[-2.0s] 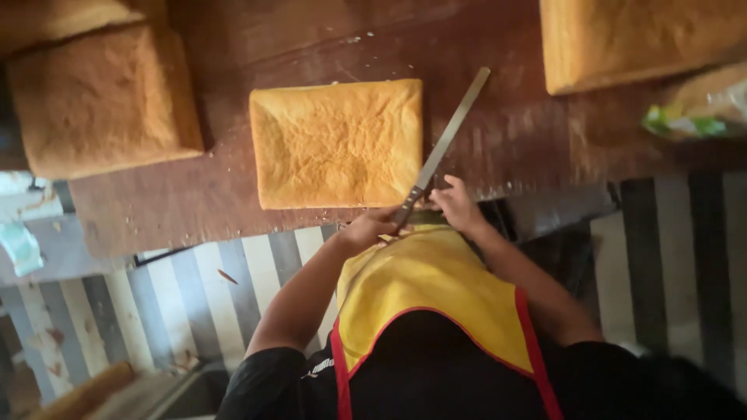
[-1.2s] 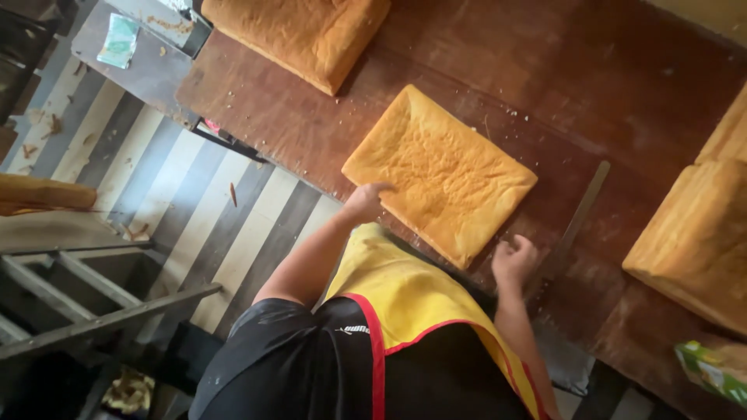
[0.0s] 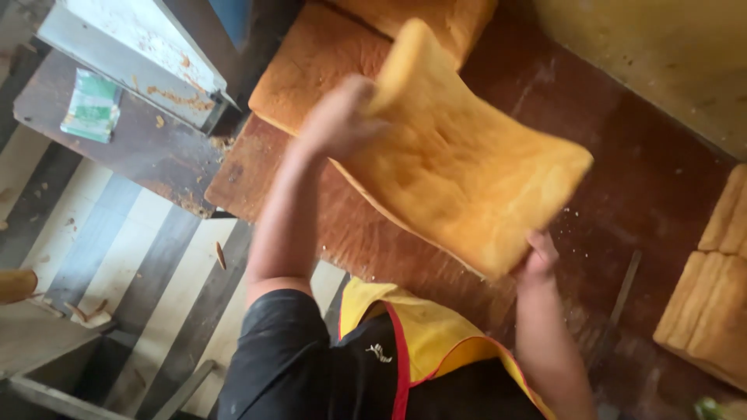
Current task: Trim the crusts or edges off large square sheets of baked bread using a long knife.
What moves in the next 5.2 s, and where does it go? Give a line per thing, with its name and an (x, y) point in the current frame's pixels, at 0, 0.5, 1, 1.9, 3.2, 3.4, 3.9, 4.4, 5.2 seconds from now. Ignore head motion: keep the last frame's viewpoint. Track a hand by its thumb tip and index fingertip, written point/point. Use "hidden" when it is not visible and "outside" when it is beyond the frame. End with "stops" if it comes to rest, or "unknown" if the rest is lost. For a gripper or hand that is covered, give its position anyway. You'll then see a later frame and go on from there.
long bread knife with dark handle: (619, 306) (619, 306) (619, 306) (619, 306) (562, 213) (551, 206) (551, 177) (554, 234) (494, 291)
pale golden bread sheet: (458, 163) (349, 92) (344, 89) (348, 98) (380, 72) stops
orange-brown bread sheet: (714, 321) (714, 321) (714, 321) (714, 321) outside outside (623, 257) (567, 286) (551, 266)
left hand: (384, 125)/(374, 91) (268, 98)/(230, 84) (259, 84)/(254, 79) (367, 159)/(364, 163) (524, 281)/(513, 282) (516, 275)/(503, 275) (504, 249)/(492, 246) (510, 301)/(496, 294) (479, 358)/(463, 338)
right hand: (532, 234)/(523, 193) (433, 211)/(434, 203) (511, 331)/(524, 332) (558, 363)/(561, 356) outside outside (665, 327)/(666, 322) (647, 327)/(656, 312) (642, 320)/(662, 308)

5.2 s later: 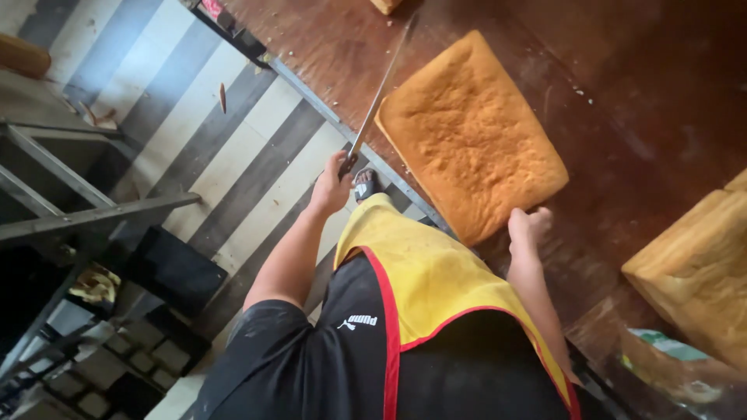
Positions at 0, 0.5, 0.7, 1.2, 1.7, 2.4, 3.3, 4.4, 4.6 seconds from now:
long bread knife with dark handle: (377, 99) (411, 92) (404, 103) (409, 123) (400, 149) (371, 154) (376, 168) (445, 132) (448, 130)
orange-brown bread sheet: (472, 138) (478, 136) (467, 130) (457, 118) (457, 115) (444, 133) (463, 128) (456, 133) (456, 129)
left hand: (350, 177)/(343, 154) (366, 159)/(368, 143) (355, 164)/(356, 163) (366, 146)/(362, 155) (374, 138)/(372, 150) (342, 155)/(345, 147) (348, 166)/(356, 162) (376, 153)/(374, 155) (377, 152)/(378, 152)
right hand: (518, 211)/(542, 208) (444, 157)/(469, 126) (414, 122)/(441, 86) (410, 101)/(439, 73) (407, 103)/(435, 72) (429, 73)/(469, 50) (441, 75)/(462, 46) (421, 83)/(446, 58) (391, 140)/(416, 108)

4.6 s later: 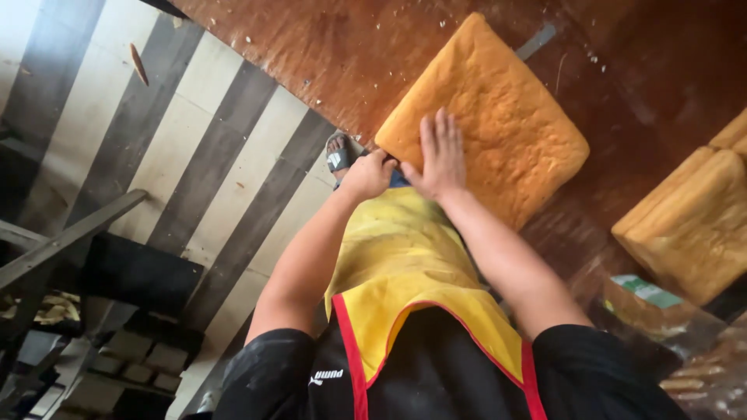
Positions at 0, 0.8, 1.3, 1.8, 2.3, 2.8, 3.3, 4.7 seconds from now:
long bread knife with dark handle: (461, 99) (395, 179) (401, 182) (405, 154) (412, 162) (425, 170) (441, 182) (465, 177)
left hand: (393, 161)/(392, 156) (366, 206)/(372, 201) (374, 213)/(379, 207) (389, 172)/(392, 149) (395, 186)/(403, 161) (409, 204)/(415, 173) (431, 203)/(446, 174) (443, 201)/(463, 175)
right hand: (410, 152)/(435, 110) (401, 139)/(421, 102) (398, 136)/(416, 99) (433, 185)/(450, 142) (429, 173)/(446, 137) (434, 172)/(445, 140) (444, 166)/(446, 141) (544, 156)/(584, 165)

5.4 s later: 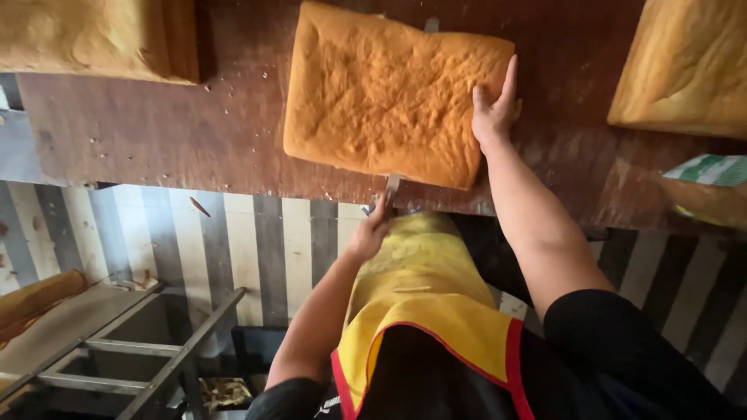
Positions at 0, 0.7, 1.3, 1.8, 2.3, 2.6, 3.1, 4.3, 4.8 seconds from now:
long bread knife with dark handle: (406, 128) (423, 116) (419, 181) (416, 190) (416, 193) (426, 190) (417, 188) (402, 198) (415, 197)
orange-brown bread sheet: (394, 96) (404, 98) (401, 104) (401, 104) (407, 111) (409, 109) (406, 102) (400, 111) (402, 113)
left hand: (385, 225)/(383, 189) (391, 215)/(390, 182) (412, 200)/(412, 169) (399, 218)/(402, 185) (392, 227)/(399, 194) (411, 215)/(416, 183) (391, 217)/(401, 186) (357, 232)/(370, 207) (352, 248)/(370, 222)
right hand: (475, 86)/(517, 55) (482, 88)/(517, 60) (486, 90)/(514, 71) (489, 94)/(517, 74) (487, 97)/(517, 74) (487, 103)/(516, 79) (493, 96)/(519, 71) (451, 198)/(482, 159) (452, 196)/(488, 161)

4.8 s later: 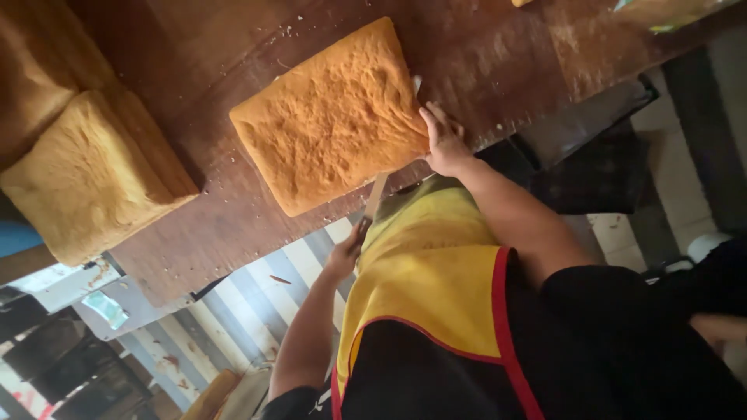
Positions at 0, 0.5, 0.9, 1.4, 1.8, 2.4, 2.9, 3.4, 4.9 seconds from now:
long bread knife with dark handle: (383, 177) (397, 143) (403, 146) (381, 180) (445, 122) (424, 184) (330, 88) (197, 166) hidden
orange-brown bread sheet: (330, 117) (334, 123) (329, 115) (333, 117) (331, 119) (329, 114) (312, 122) (306, 120) outside
left hand: (362, 246)/(361, 218) (362, 217)/(364, 191) (359, 213)/(361, 189) (333, 242)/(343, 219) (386, 202)/(396, 171) (402, 199)/(418, 185) (321, 223)/(322, 199) (253, 225)/(228, 226) (102, 87)/(113, 87)
right hand: (418, 156)/(424, 107) (413, 157)/(427, 115) (422, 160)/(426, 137) (429, 151)/(436, 144) (428, 148)/(432, 144) (420, 155)/(424, 155) (474, 64)/(471, 50) (392, 100)/(404, 102) (273, 112)/(278, 52)

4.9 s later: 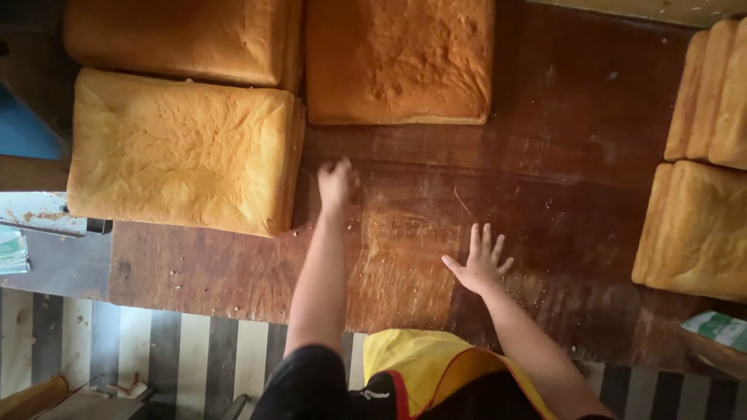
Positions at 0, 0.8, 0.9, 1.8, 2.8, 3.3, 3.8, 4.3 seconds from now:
long bread knife with dark handle: hidden hidden hidden (357, 304) (397, 297) (410, 291) (372, 290) (381, 315)
orange-brown bread sheet: (399, 56) (386, 41) (389, 61) (389, 61) (389, 61) hidden hidden hidden
pale golden bread sheet: (703, 231) (703, 231) (703, 231) outside (519, 262) (485, 259) (478, 256) (460, 248)
left hand: (345, 159)/(339, 160) (352, 101)/(342, 91) (367, 141)/(341, 119) (395, 330)/(386, 321) (433, 354)/(415, 328) (414, 384)/(400, 353) (385, 348)/(369, 325) (383, 374)/(392, 359)
right hand: (441, 256)/(474, 224) (448, 254)/(482, 214) (452, 256)/(487, 217) outside (523, 341)/(517, 338) (542, 296)/(570, 274) (547, 300)/(575, 264) (448, 273)/(444, 244)

